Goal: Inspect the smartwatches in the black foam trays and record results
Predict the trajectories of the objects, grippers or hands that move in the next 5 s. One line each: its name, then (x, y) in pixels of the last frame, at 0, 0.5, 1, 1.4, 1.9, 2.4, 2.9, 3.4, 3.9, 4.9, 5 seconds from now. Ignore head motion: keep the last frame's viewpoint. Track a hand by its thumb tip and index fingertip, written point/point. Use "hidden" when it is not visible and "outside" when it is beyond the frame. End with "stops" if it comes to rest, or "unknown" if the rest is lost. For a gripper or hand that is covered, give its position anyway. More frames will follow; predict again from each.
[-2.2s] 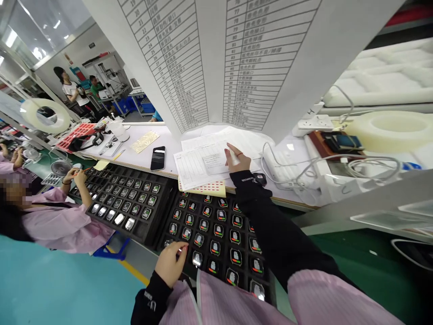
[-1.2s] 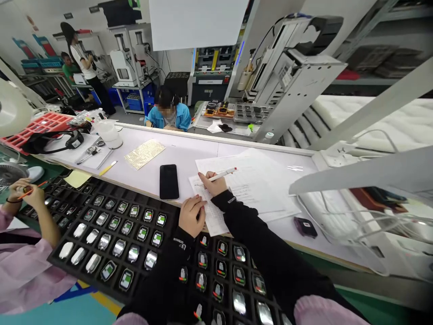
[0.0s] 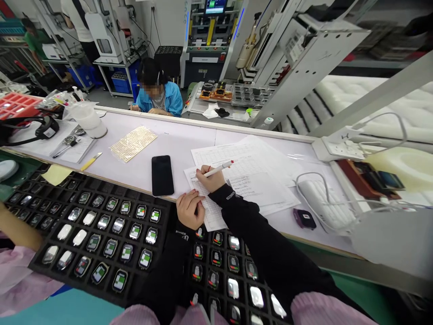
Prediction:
white pen with red tip: (217, 169) (218, 169) (234, 163) (232, 166) (230, 167) (231, 167) (229, 168) (241, 173) (234, 163) (238, 192) (245, 207)
right hand: (197, 170)/(207, 177) (198, 171)/(208, 178) (212, 165)/(219, 174) (208, 167)/(216, 176) (205, 168)/(213, 176) (206, 167)/(215, 177) (206, 168)/(214, 176) (226, 154)/(221, 161) (213, 165)/(220, 174) (234, 171)/(224, 162) (234, 189)/(223, 181)

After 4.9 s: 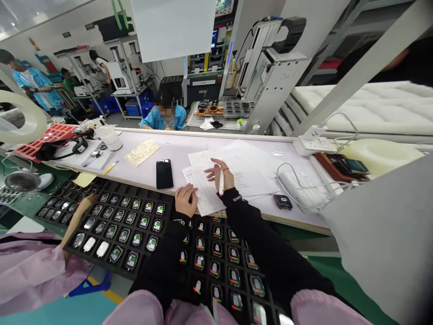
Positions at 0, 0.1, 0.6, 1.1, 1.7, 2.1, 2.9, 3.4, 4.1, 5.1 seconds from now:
white pen with red tip: (221, 181) (226, 190) (225, 217) (228, 219) (316, 318) (285, 287) (265, 225) (262, 228) (269, 229) (275, 227)
white paper record form: (211, 187) (211, 187) (209, 184) (211, 180) (223, 174) (222, 177) (222, 176) (222, 175) (224, 170) (221, 176)
left hand: (192, 193)/(197, 190) (193, 193)/(197, 189) (191, 198)/(195, 194) (196, 201)/(203, 201) (200, 185)/(193, 177) (190, 195)/(187, 188) (191, 188)/(185, 186) (203, 190)/(198, 177) (197, 181)/(198, 182) (193, 223)/(196, 218)
right hand: (214, 164)/(210, 160) (215, 176)/(210, 173) (213, 209)/(208, 197) (215, 204)/(211, 203) (295, 277)/(285, 267) (273, 255)/(266, 245) (248, 211)/(252, 222) (247, 211)/(241, 214) (250, 213)/(248, 222) (269, 210)/(261, 209)

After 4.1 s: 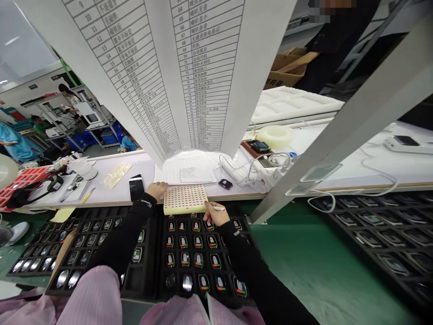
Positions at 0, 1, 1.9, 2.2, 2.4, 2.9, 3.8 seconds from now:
white pen with red tip: (218, 209) (221, 206) (200, 176) stops
left hand: (163, 188)/(166, 188) (163, 222)/(166, 218) (163, 278)/(165, 272) (169, 288)/(158, 276) (179, 288)/(157, 276) (187, 294)/(174, 274) (180, 298)/(179, 277)
right hand: (203, 201)/(205, 209) (213, 194)/(212, 196) (209, 187)/(201, 184) (229, 204)/(220, 202) (243, 225)/(235, 223) (224, 314)/(213, 308) outside/(206, 314)

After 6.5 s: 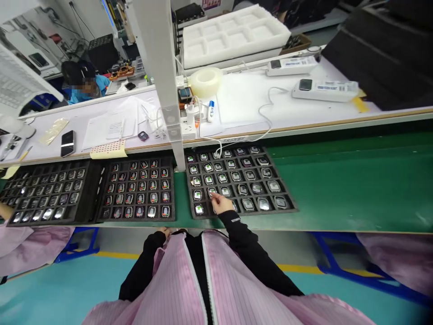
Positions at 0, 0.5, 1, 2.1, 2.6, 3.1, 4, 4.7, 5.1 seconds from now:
right hand: (213, 199)/(209, 194) (234, 218)/(227, 204) (223, 221)/(217, 208) (250, 216)/(243, 204) (255, 215)/(250, 203) (275, 214)/(271, 201) (289, 211)/(286, 198) (278, 194)/(278, 182) (275, 196)/(271, 185)

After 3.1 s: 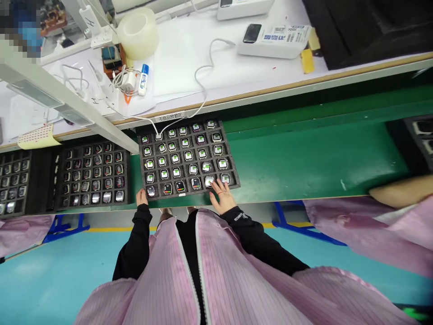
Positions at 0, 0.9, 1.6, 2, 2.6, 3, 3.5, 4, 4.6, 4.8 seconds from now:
left hand: (143, 191)/(144, 189) (143, 189)/(143, 188) (143, 189)/(143, 189) (143, 190)/(143, 189) (142, 190)/(144, 189) (143, 189)/(144, 189) (144, 190)/(145, 189) (146, 182)/(144, 179) stops
right hand: (211, 193)/(210, 181) (223, 189)/(224, 177) (218, 174)/(221, 162) (214, 176)/(214, 165) (203, 178)/(200, 167) (193, 179)/(191, 169) (195, 180)/(192, 170) (177, 184)/(173, 174) (164, 187)/(161, 176) (164, 187)/(160, 177)

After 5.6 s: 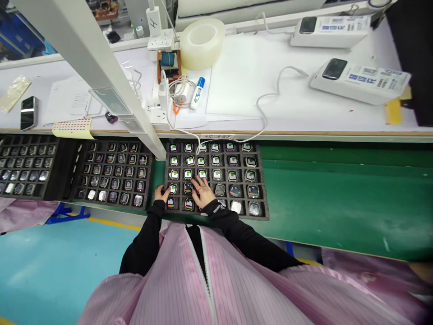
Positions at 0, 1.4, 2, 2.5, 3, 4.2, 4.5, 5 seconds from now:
left hand: (169, 189)/(165, 186) (165, 173)/(165, 174) stops
right hand: (194, 191)/(190, 180) (206, 185)/(205, 173) (202, 185)/(203, 172) (215, 184)/(218, 172) (229, 185)/(234, 173) (232, 184)/(233, 173) (229, 183)/(231, 172) (250, 167)/(259, 161)

